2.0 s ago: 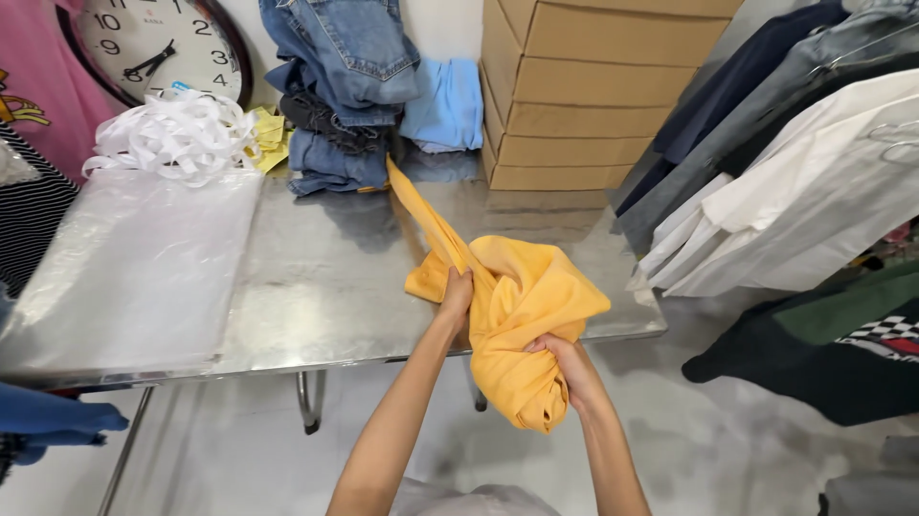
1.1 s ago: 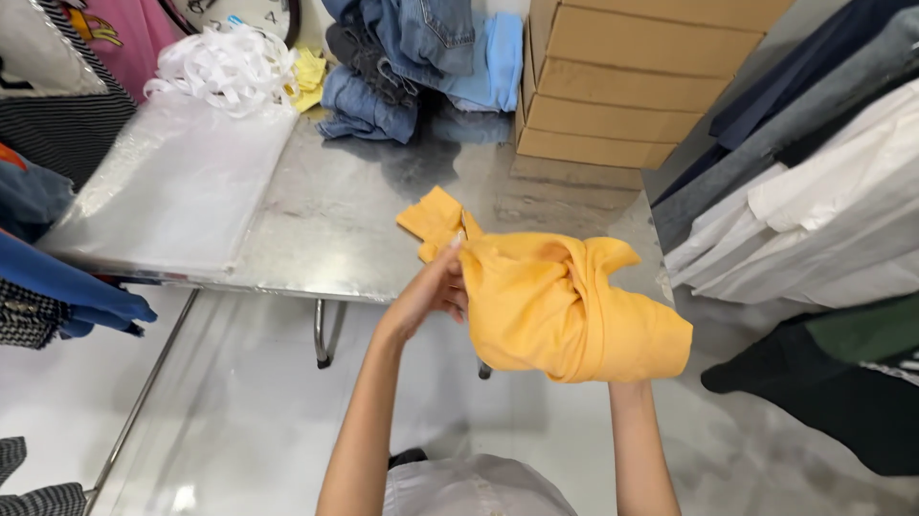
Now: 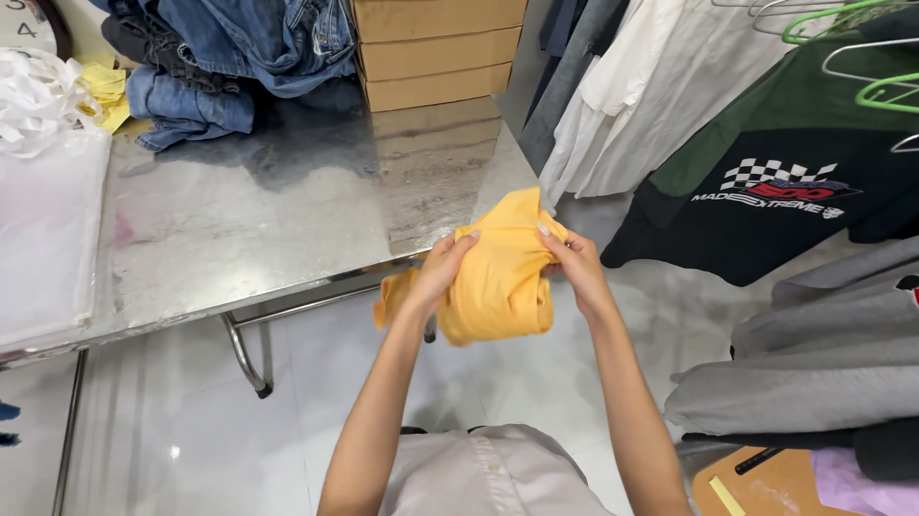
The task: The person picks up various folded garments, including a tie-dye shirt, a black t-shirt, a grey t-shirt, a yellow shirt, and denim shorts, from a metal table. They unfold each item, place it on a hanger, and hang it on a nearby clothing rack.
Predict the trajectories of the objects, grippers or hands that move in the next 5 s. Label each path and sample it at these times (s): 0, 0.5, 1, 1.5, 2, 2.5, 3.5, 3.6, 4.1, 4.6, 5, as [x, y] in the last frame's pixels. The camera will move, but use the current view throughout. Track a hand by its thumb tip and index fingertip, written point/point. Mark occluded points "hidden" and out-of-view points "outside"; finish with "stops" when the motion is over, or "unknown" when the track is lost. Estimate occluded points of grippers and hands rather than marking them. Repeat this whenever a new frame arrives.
yellow collared shirt: [495, 275] [461, 303] [482, 285] [512, 261] [461, 334] [464, 294] [367, 376] [363, 369] [377, 326] [452, 289] [512, 292]
left hand: [483, 234]/[487, 239] [433, 234]/[444, 235] [458, 283]/[441, 249] [473, 283]/[476, 279] [478, 238]/[469, 245] [396, 241]/[399, 243] [360, 288]/[369, 274] [353, 290]/[350, 275] [289, 289]/[289, 286] [444, 234]/[449, 226] [517, 248]/[499, 238]
right hand: [538, 229]/[536, 238] [447, 308]/[470, 296] [542, 228]/[527, 230] [567, 213]/[559, 203] [484, 346]/[489, 249] [491, 221]/[482, 230] [380, 302]/[359, 277] [368, 292]/[351, 276] [435, 251]/[423, 235] [547, 270]/[538, 257] [585, 294]/[594, 265]

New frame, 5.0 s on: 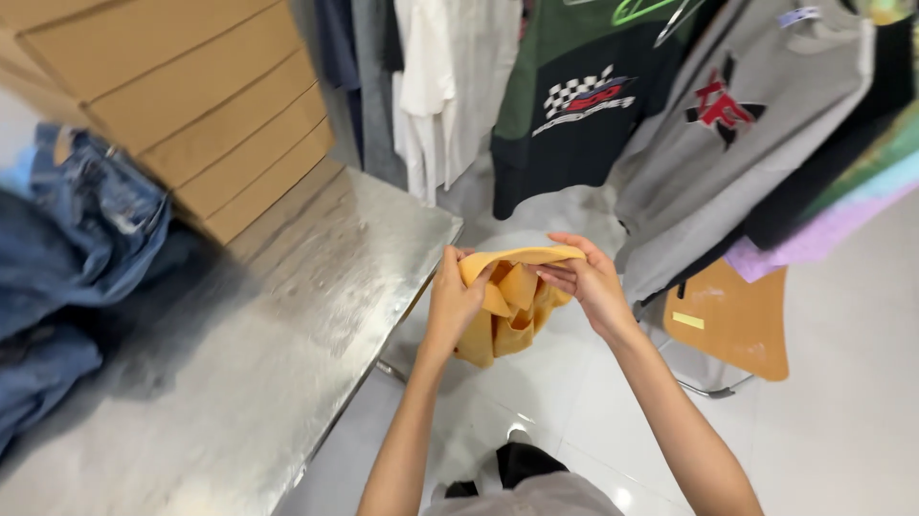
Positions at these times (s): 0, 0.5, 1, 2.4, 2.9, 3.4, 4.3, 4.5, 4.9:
yellow collared shirt: [511, 301] [559, 251] [543, 177] [544, 191] [528, 268] [474, 345] [412, 480] [422, 502] [393, 497]
white wire hanger: [678, 22] [678, 22] [678, 22] [598, 174] [546, 176] [463, 270] [402, 348] [414, 382] [363, 378]
left hand: [490, 265]/[467, 268] [521, 194]/[506, 189] [532, 114]/[519, 94] [534, 152]/[528, 139] [494, 202]/[489, 204] [435, 296]/[427, 295] [383, 429]/[373, 419] [396, 445]/[392, 439] outside
right hand: [564, 262]/[550, 235] [606, 197]/[599, 195] [658, 81]/[669, 72] [619, 168]/[607, 168] [566, 137]/[557, 165] [461, 230]/[488, 243] [391, 370]/[417, 371] [399, 394]/[431, 393] [383, 385]/[410, 391]

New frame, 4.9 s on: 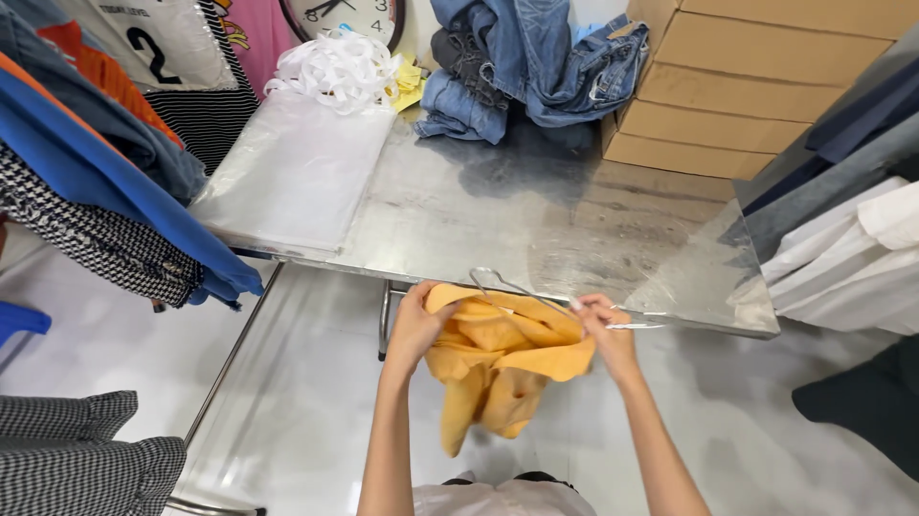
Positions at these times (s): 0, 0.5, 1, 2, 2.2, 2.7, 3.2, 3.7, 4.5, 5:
yellow collared shirt: [503, 351] [513, 353] [500, 349] [479, 356] [481, 359] [515, 330] [549, 354] [603, 386] outside outside
white wire hanger: [553, 304] [527, 330] [555, 304] [586, 330] [518, 343] [560, 307] [599, 317] [702, 371] outside outside
left hand: [460, 306]/[452, 289] [518, 317]/[521, 294] [444, 302]/[448, 285] [482, 321]/[499, 309] [499, 321]/[518, 307] [448, 300]/[442, 272] [480, 293]/[474, 294] [620, 348]/[602, 347] outside outside
right hand: [576, 307]/[581, 334] [528, 306]/[545, 320] [566, 295]/[579, 319] [587, 275]/[582, 311] [528, 301]/[534, 327] [612, 271]/[607, 297] [655, 308]/[653, 340] [708, 325]/[709, 369] outside outside

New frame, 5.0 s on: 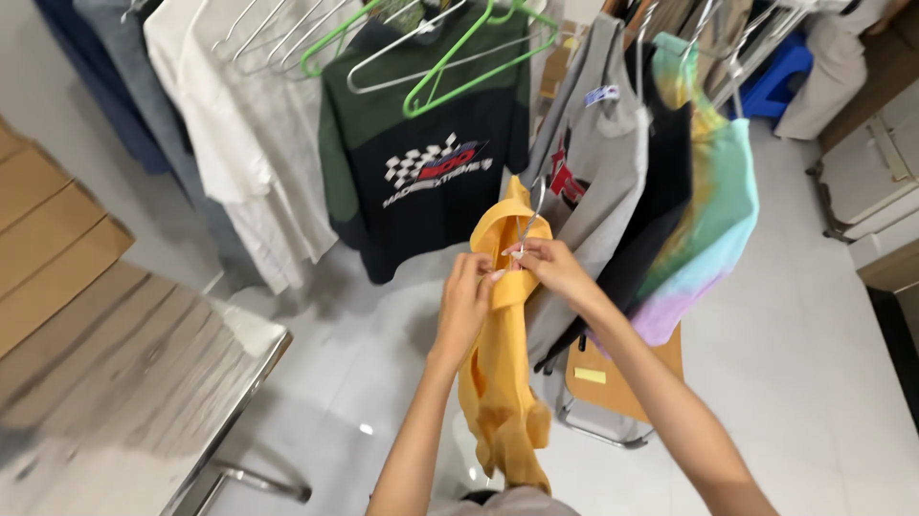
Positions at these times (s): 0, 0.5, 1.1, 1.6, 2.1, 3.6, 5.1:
yellow collared shirt: [505, 337] [543, 254] [543, 206] [482, 331] stops
white wire hanger: [523, 241] [594, 107] [619, 42] outside hidden hidden hidden
left hand: [497, 274]/[492, 263] [517, 154]/[522, 157] [520, 84]/[527, 96] [460, 142]/[467, 146] [274, 375]/[290, 368] outside outside
right hand: [515, 255]/[505, 251] [588, 118]/[570, 120] [597, 65]/[609, 67] [631, 67]/[621, 50] [456, 258]/[443, 248] outside outside

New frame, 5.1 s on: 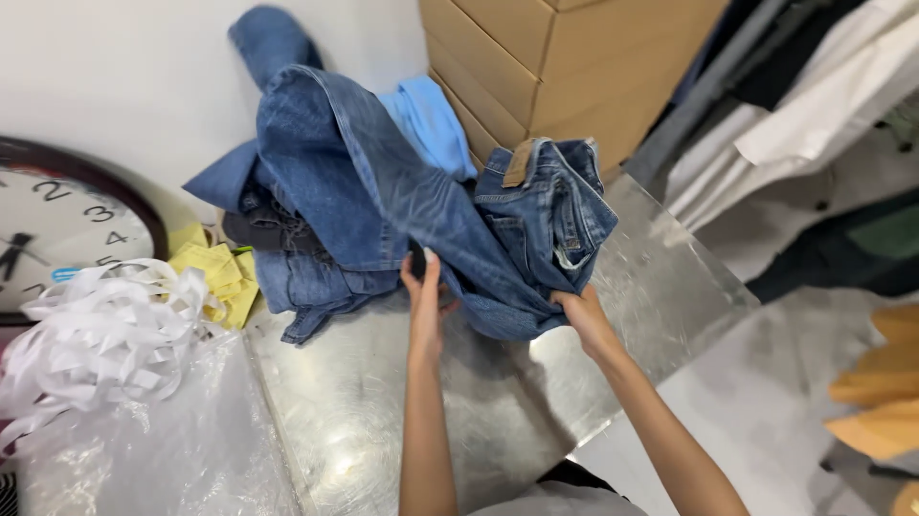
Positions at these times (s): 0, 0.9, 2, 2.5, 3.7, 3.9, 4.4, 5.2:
blue denim jeans: [467, 229] [751, 382] outside outside outside outside outside outside
left hand: [430, 245]/[409, 254] [713, 409]/[664, 355] outside outside outside outside outside outside
right hand: [546, 297]/[551, 281] outside/[912, 363] outside outside outside outside outside [879, 393]/[870, 390]

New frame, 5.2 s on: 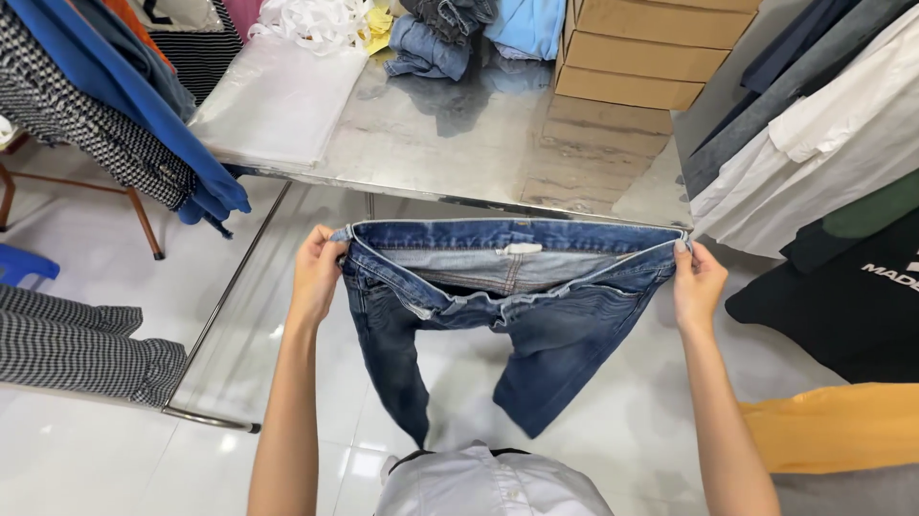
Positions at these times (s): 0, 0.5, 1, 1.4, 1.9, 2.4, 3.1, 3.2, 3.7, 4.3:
blue denim jeans: [503, 301] [537, 301] [566, 294] [590, 259] [666, 239] [755, 226] [834, 210] [837, 207] [848, 175] [858, 161]
left hand: [344, 246]/[337, 248] [385, 235]/[385, 231] [435, 210]/[435, 203] [507, 150]/[510, 143] [631, 104]/[632, 101] [761, 78]/[759, 83] [857, 92]/[851, 96] [861, 91]/[854, 95] [854, 72]/[851, 77] [839, 60]/[832, 68]
right hand: [680, 240]/[675, 238] [731, 241]/[717, 247] [777, 305]/[771, 296] [821, 320]/[819, 301] outside outside outside outside outside outside

